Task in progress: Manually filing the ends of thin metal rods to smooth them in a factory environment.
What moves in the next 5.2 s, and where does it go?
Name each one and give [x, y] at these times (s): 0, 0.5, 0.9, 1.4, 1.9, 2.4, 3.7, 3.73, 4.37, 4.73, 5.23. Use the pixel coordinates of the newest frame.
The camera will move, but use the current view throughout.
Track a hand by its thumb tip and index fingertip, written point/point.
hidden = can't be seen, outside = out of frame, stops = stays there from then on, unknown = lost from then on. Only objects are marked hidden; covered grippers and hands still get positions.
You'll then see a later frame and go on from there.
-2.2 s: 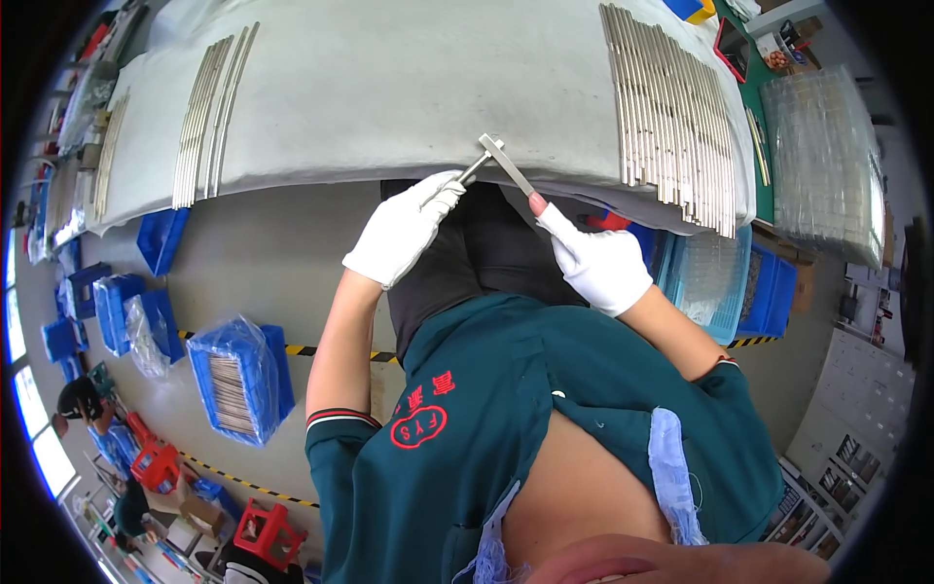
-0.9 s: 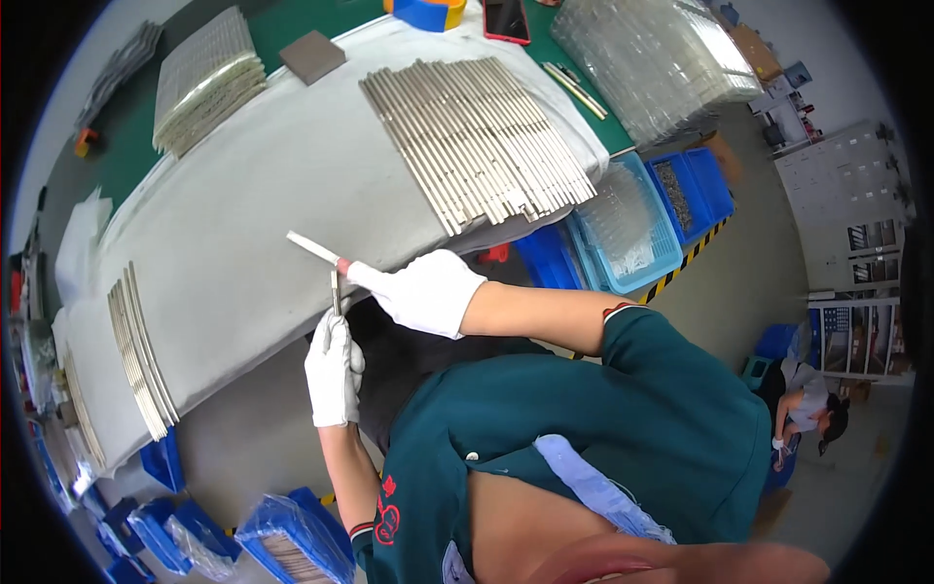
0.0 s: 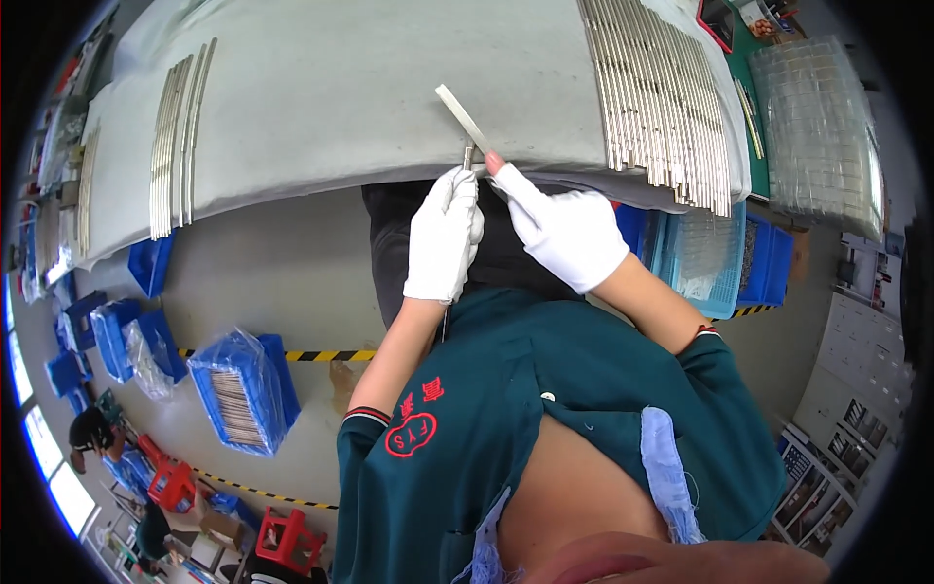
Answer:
flat metal hand file: [482, 143] [494, 150] [491, 153] [526, 157] [592, 171] [739, 150] [529, 51] [523, 48] [524, 130] [526, 159] [503, 175]
thin metal rod: [457, 234] [459, 236] [455, 233] [448, 271] [464, 153] [701, 135] hidden hidden hidden hidden hidden
thin metal rod: [196, 127] [196, 127] [196, 127] [196, 127] [196, 127] [196, 127] [242, 108] [240, 106] [393, 238] [400, 219] [380, 210]
left hand: [470, 182]/[481, 177] [472, 181]/[483, 173] [469, 180]/[481, 173] [508, 268]/[509, 252] [519, 212]/[540, 164] [239, 148]/[210, 124] [246, 73]/[235, 77] [246, 70]/[240, 75] [391, 193]/[416, 197] [431, 189]/[438, 177] [424, 187]/[422, 176]
right hand: [525, 205]/[494, 160] [539, 209]/[509, 164] [535, 214]/[509, 163] [536, 243]/[520, 219] [585, 225]/[574, 205] [709, 166]/[709, 173] [504, 117]/[491, 75] [505, 117]/[492, 70] [541, 193]/[531, 141] [553, 215]/[537, 165] [544, 218]/[512, 177]

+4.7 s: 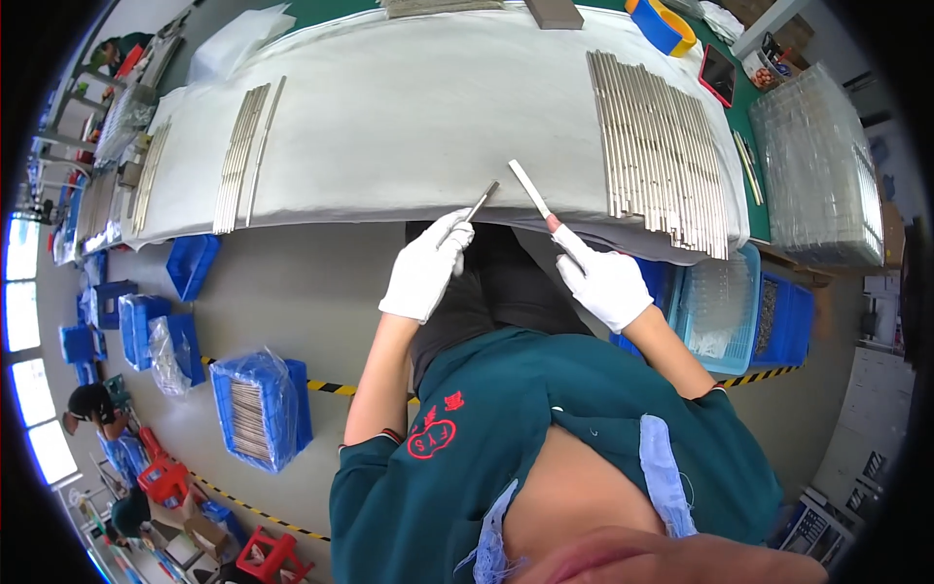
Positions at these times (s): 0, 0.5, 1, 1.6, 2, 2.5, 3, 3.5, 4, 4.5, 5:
flat metal hand file: [544, 210] [524, 222] [512, 199] [529, 224] [536, 223] [547, 220] [526, 223] [524, 179] [531, 205] [517, 184] [531, 192]
thin metal rod: [435, 251] [419, 242] [421, 241] [426, 242] [425, 241] [446, 249] [444, 248] [446, 246] [493, 266] stops
left hand: [463, 229]/[470, 221] [457, 227]/[457, 220] [456, 227]/[457, 217] [459, 226]/[462, 219] [457, 219]/[460, 219] [479, 225]/[485, 224] [480, 226]/[486, 222] [483, 226]/[488, 223] [506, 223]/[518, 222] stops
right hand: [566, 260]/[553, 215] [557, 261]/[531, 223] [549, 255]/[524, 212] [568, 267]/[541, 229] [575, 264]/[547, 228] [577, 267]/[553, 230] [561, 263]/[531, 225] [556, 242]/[539, 213] [556, 259]/[536, 214] [544, 248]/[526, 200] [555, 252]/[547, 221]

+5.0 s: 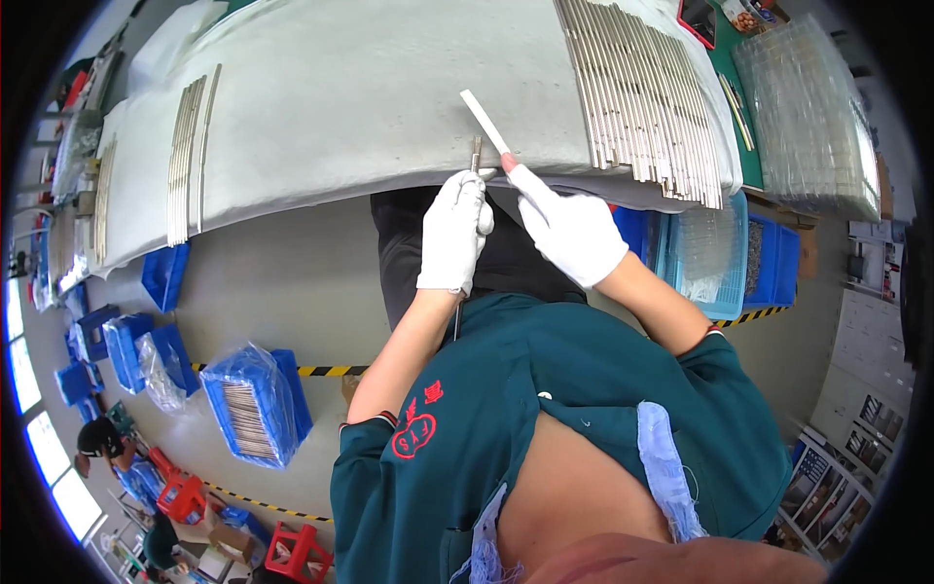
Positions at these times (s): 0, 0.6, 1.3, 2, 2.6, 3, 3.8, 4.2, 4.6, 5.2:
flat metal hand file: [501, 146] [543, 149] [746, 133] [732, 113] [541, 148] [539, 158] [504, 155] [520, 148] [507, 172] [538, 166]
thin metal rod: [467, 234] [470, 263] [702, 116] hidden hidden hidden hidden hidden hidden hidden
thin metal rod: [206, 146] [206, 146] [206, 146] [259, 135] [409, 229] [410, 229] [408, 220] [408, 222] [404, 223] [412, 222]
left hand: [474, 181]/[488, 182] [520, 246]/[520, 248] [242, 146]/[211, 143] [271, 102]/[272, 102] [436, 194]/[445, 196] [430, 203]/[440, 190] [420, 215]/[429, 179] [421, 213]/[431, 177] [424, 211]/[428, 176] [432, 198]/[431, 185]
right hand: [535, 210]/[522, 177] [539, 221]/[521, 192] [716, 154]/[716, 134] [705, 160]/[716, 121] [561, 206]/[552, 156] [563, 214]/[545, 168] [551, 213]/[522, 180] [547, 204]/[523, 163] [553, 220]/[517, 188] [564, 220]/[546, 176]

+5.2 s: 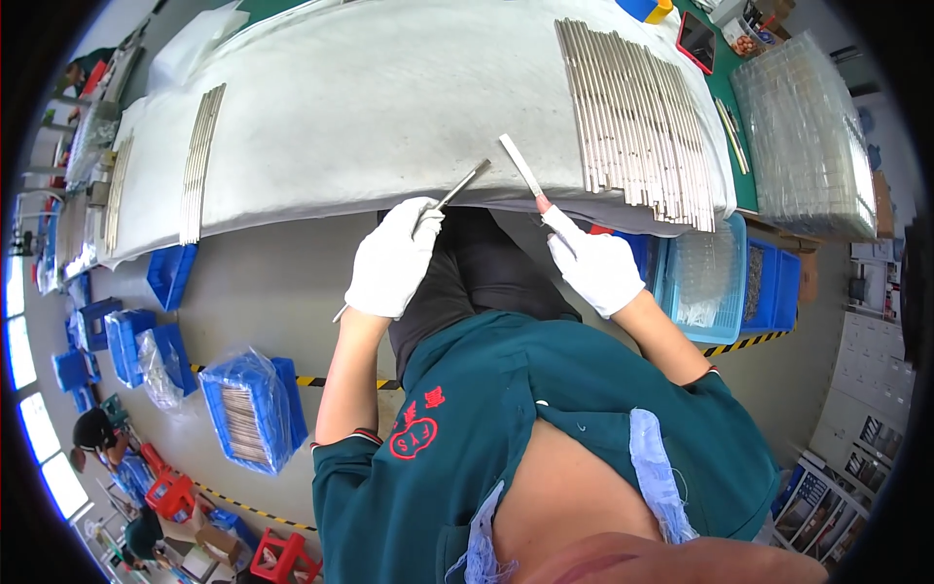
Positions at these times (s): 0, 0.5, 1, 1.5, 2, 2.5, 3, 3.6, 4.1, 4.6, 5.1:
flat metal hand file: [536, 190] [526, 209] [508, 189] [509, 162] [513, 188] [499, 181] [504, 160] [542, 171] [726, 122] [713, 157] [734, 142]
thin metal rod: [410, 235] [410, 239] [412, 235] [419, 233] [464, 251] [469, 258] [474, 251] [469, 267] [644, 102] [687, 143] hidden
left hand: [433, 217]/[433, 204] [445, 216]/[444, 198] [445, 213]/[443, 198] [448, 214]/[452, 204] [476, 211]/[488, 204] [480, 210]/[488, 201] [484, 214]/[493, 201] [500, 261]/[508, 262] [387, 207]/[377, 163] [334, 219]/[324, 191] [227, 174]/[210, 168]
right hand: [559, 242]/[542, 199] [551, 253]/[532, 214] [538, 232]/[511, 195] [539, 223]/[529, 198] [534, 246]/[517, 199] [525, 238]/[505, 187] [528, 226]/[513, 173] [539, 231]/[515, 199] [696, 178]/[691, 144] [692, 187]/[694, 168] [708, 179]/[708, 155]

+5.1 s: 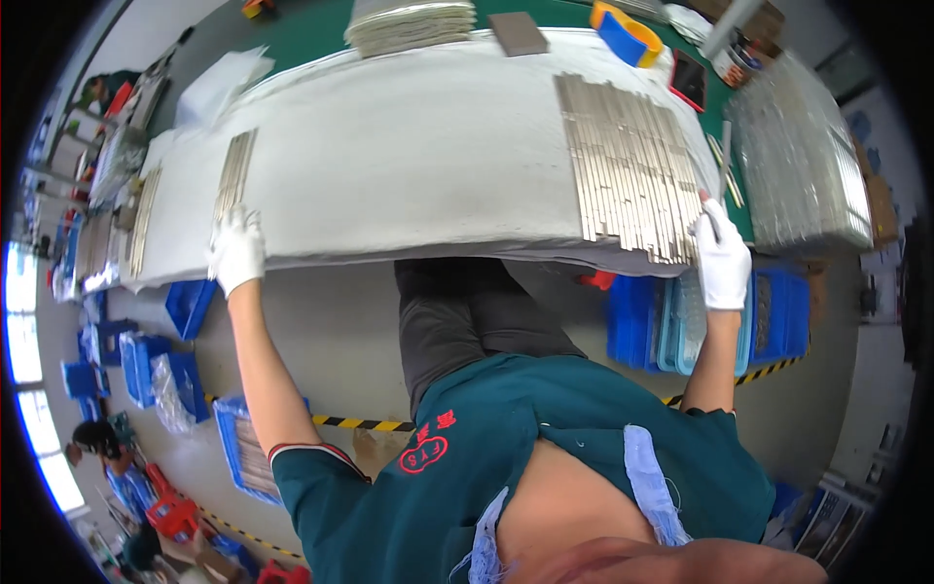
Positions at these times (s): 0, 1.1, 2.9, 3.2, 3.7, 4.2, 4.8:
flat metal hand file: [724, 178] [524, 215] [512, 226] [512, 249] [504, 213] [518, 244] [502, 209]
thin metal rod: [241, 193] [399, 227] [413, 282] [413, 281] [413, 280] [425, 280] [427, 275]
left hand: [253, 214]/[236, 207] [415, 208]/[420, 199] [440, 267]/[442, 248] [438, 267]/[442, 248] [442, 265]/[442, 243] [452, 258]/[455, 253] [455, 257]/[461, 250]
right hand: [700, 217]/[700, 193] [548, 269]/[539, 217] [548, 273]/[521, 237] [549, 289]/[520, 254] [534, 262]/[511, 218] [551, 288]/[523, 255] [531, 258]/[508, 221]

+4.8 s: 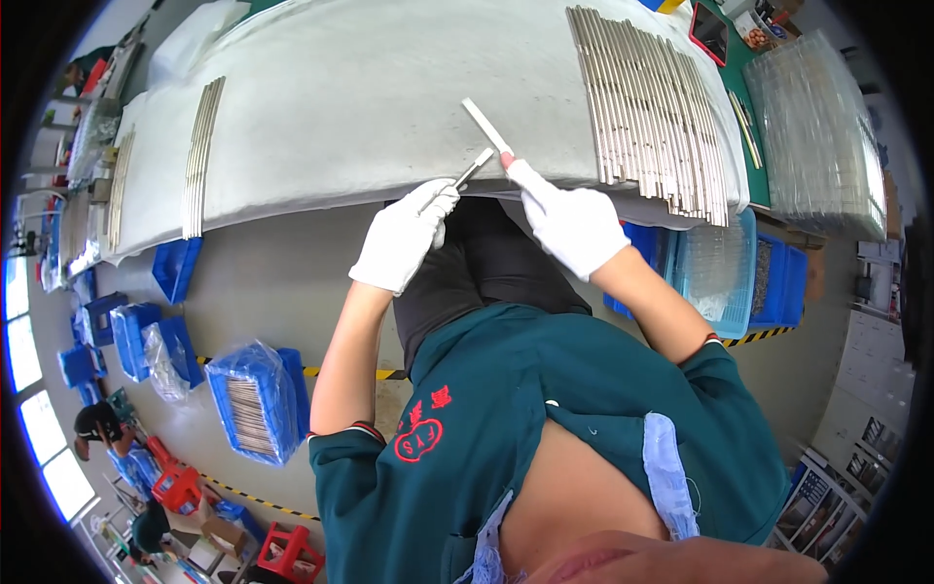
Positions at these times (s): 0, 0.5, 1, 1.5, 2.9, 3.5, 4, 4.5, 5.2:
flat metal hand file: [502, 147] [529, 168] [520, 176] [538, 167] [543, 158] [552, 151] [543, 150] [535, 151] [535, 154]
thin metal rod: [417, 220] [458, 242] [459, 243] [465, 239] [473, 237] [476, 233] [469, 234] [465, 233] [415, 266]
left hand: [449, 200]/[455, 192] [467, 200]/[480, 191] [470, 204]/[482, 194] [478, 193]/[493, 188] [484, 192]/[496, 185] [484, 190]/[499, 183] [480, 190]/[495, 195] [471, 192]/[488, 197] [392, 237]/[421, 236]
right hand: [534, 202]/[508, 161] [540, 230]/[530, 174] [533, 237]/[526, 179] [541, 228]/[539, 169] [553, 217]/[545, 162] [553, 215]/[556, 157] [551, 211]/[545, 158] stops

